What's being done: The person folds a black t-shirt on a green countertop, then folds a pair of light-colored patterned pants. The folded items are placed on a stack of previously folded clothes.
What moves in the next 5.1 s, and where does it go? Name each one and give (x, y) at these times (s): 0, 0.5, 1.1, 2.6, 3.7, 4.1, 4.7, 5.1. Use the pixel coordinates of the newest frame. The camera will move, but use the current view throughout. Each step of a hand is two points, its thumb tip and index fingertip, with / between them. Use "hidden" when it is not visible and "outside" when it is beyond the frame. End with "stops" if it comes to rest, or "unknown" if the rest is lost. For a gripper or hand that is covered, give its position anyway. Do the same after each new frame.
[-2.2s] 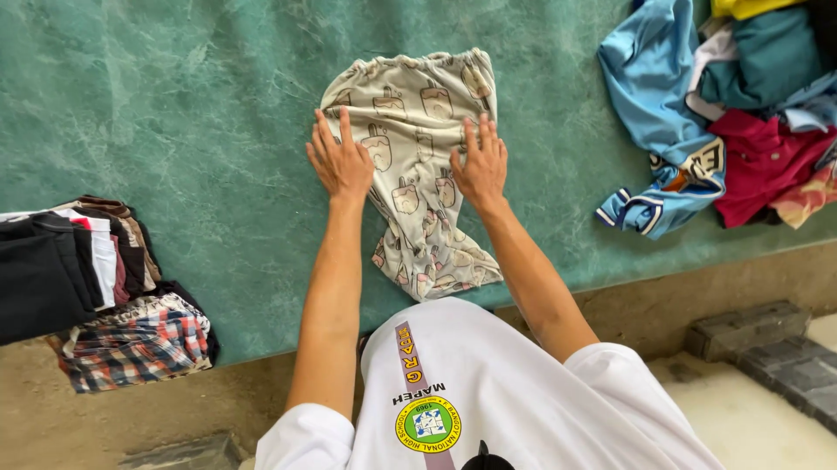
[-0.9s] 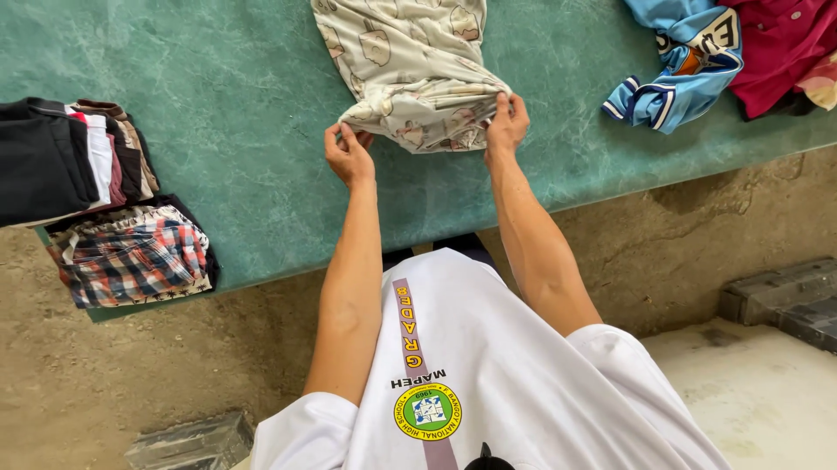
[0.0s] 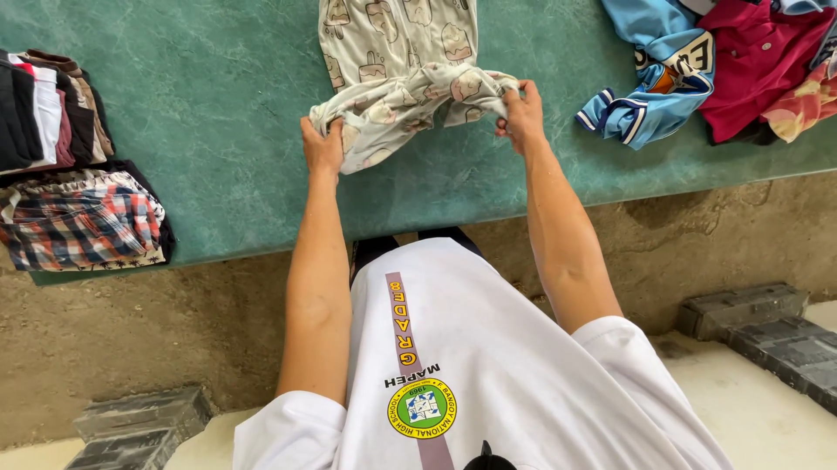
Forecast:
light popsicle-print pants: (405, 72) (411, 117) (416, 101) outside outside (336, 18) (350, 37) (356, 40)
left hand: (339, 123)/(325, 120) (373, 195)/(352, 177) (401, 81)/(399, 39) outside (387, 76)/(392, 79) (373, 90)/(380, 82) (383, 99)/(368, 101) (396, 118)/(390, 118)
right hand: (502, 98)/(506, 91) (495, 163)/(489, 157) (425, 67)/(450, 20) outside (413, 101)/(417, 86) (414, 153)/(418, 148) (444, 136)/(454, 132) (428, 118)/(435, 113)

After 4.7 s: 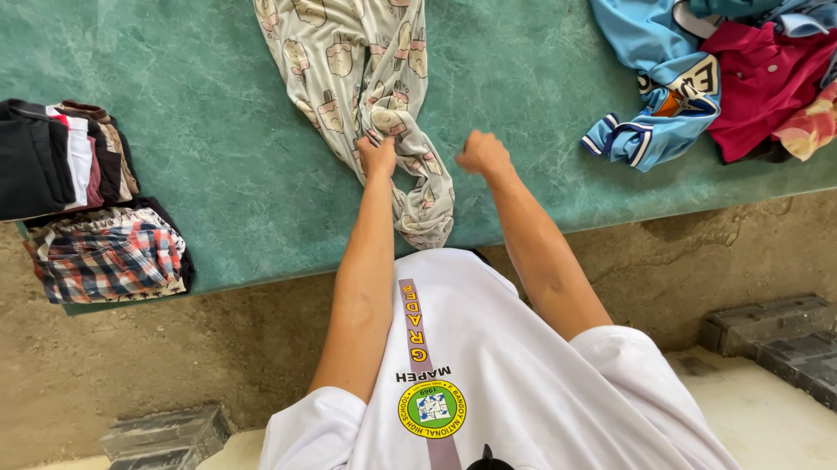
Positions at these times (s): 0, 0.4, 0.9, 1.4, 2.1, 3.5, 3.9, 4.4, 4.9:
light popsicle-print pants: (362, 76) (367, 77) (355, 64) (365, 58) (413, 59) (394, 14) (394, 51) (399, 103) (391, 139)
left hand: (394, 133)/(379, 133) (406, 148)/(400, 148) (406, 151)/(403, 136) (406, 169)/(409, 159) (376, 85)/(368, 80) (364, 60)/(340, 23) (340, 103)/(321, 101) (369, 174)/(376, 176) (370, 206)/(377, 210)
right hand: (454, 167)/(463, 162) (437, 149)/(445, 144) (453, 181)/(456, 177) (457, 146)/(474, 128) (466, 61)/(473, 38) (377, 55)/(374, 12) (379, 105)/(392, 83) (395, 175)/(395, 181) (390, 219)/(394, 211)

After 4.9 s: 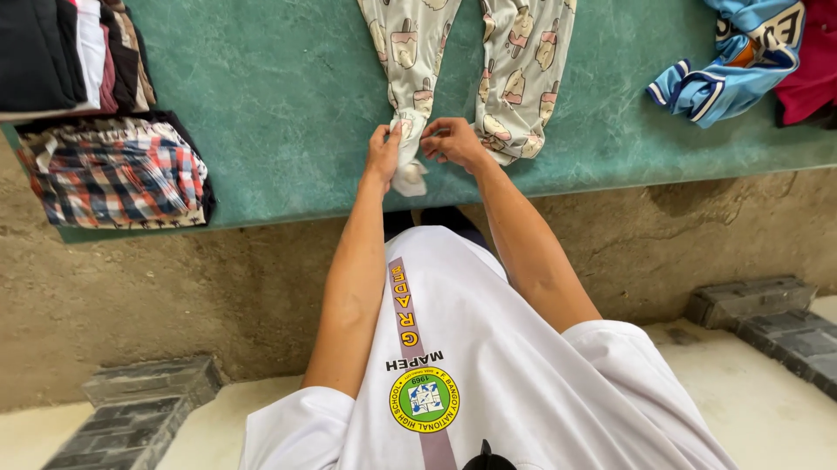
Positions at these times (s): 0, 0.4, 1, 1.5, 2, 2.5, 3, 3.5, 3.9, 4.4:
light popsicle-print pants: (432, 46) (421, 64) (419, 88) (416, 93) (427, 96) (460, 65) (471, 7) outside outside outside
left hand: (398, 124)/(404, 133) (395, 143)/(402, 142) (367, 146)/(372, 154) (355, 158)/(366, 173) (367, 181)/(358, 179) (410, 133)/(398, 87) (417, 47)/(404, 6) outside outside outside
right hand: (423, 137)/(425, 131) (420, 141)/(418, 140) (457, 128)/(450, 134) (419, 165)/(426, 160) (428, 211)/(443, 205) (441, 129)/(442, 88) (506, 42)/(524, 0) outside outside outside

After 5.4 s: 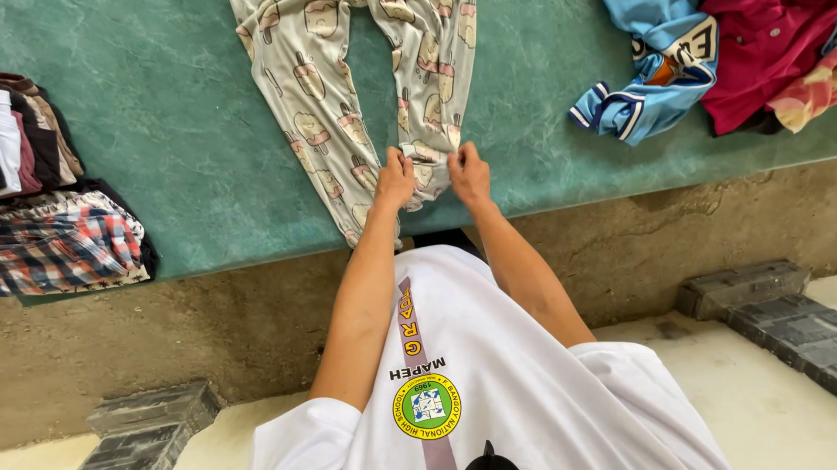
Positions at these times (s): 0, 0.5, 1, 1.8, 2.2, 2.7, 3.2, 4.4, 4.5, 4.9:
light popsicle-print pants: (347, 72) (350, 109) (412, 121) (394, 61) (378, 30) outside outside outside outside outside
left hand: (410, 159)/(402, 159) (409, 176)/(398, 178) (418, 233)/(411, 218) (413, 131)/(404, 104) (420, 104)/(408, 72) (363, 47)/(350, 16) outside outside outside outside
right hand: (448, 156)/(459, 157) (453, 182)/(465, 159) (470, 209)/(478, 184) (480, 115)/(488, 80) (467, 63)/(472, 25) (428, 18)/outside outside outside outside outside

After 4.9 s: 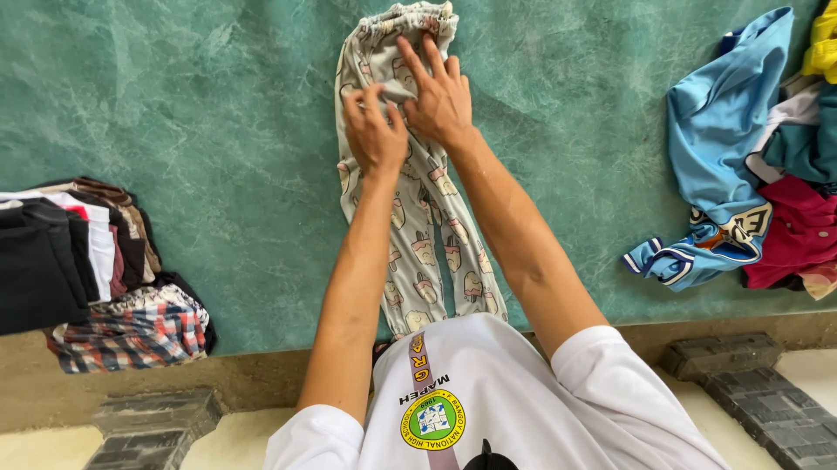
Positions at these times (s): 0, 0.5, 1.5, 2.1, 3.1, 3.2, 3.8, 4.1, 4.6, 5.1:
light popsicle-print pants: (413, 172) (414, 156) (412, 236) (420, 254) (428, 269) (428, 281) (416, 306) (410, 292) (433, 251) (450, 222)
left hand: (388, 104)/(379, 86) (430, 173)/(417, 166) (435, 256)/(425, 246) (424, 266)/(411, 260) (434, 319)/(426, 304) (433, 328)/(428, 313) (403, 324)/(401, 304) (404, 332)/(384, 315) (421, 283)/(415, 275) (454, 224)/(452, 223)
right hand: (418, 104)/(403, 41) (450, 207)/(467, 206) (437, 343)/(441, 318) (436, 345)/(429, 328) (446, 296)/(453, 295) (450, 309)/(458, 299) (426, 369)/(420, 353) (425, 378)/(432, 354) (443, 276)/(454, 271) (461, 288)/(471, 290)

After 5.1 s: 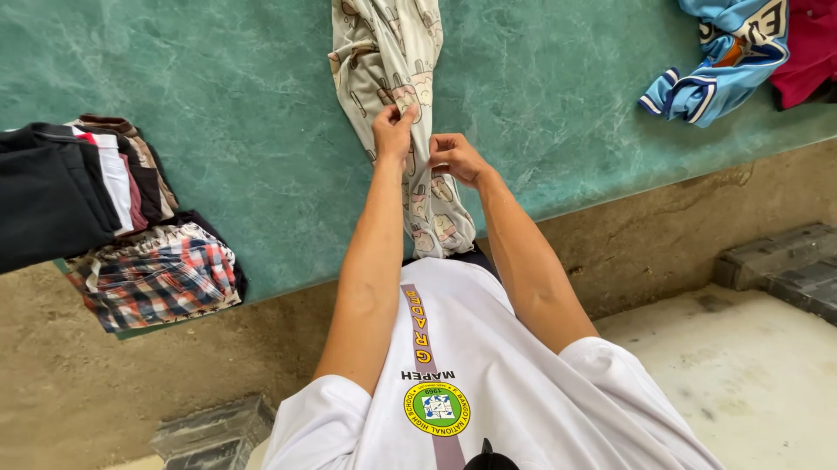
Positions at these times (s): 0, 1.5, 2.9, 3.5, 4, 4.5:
light popsicle-print pants: (403, 94) (387, 111) (359, 39) (361, 41) (376, 72) (406, 144)
left hand: (412, 104)/(413, 110) (334, 145)/(337, 128) outside (342, 39)/outside (376, 133)/(355, 83) (395, 192)/(376, 153)
right hand: (429, 154)/(439, 153) (412, 123)/(419, 101) outside (371, 21)/outside (400, 113)/(397, 68) (438, 171)/(437, 139)

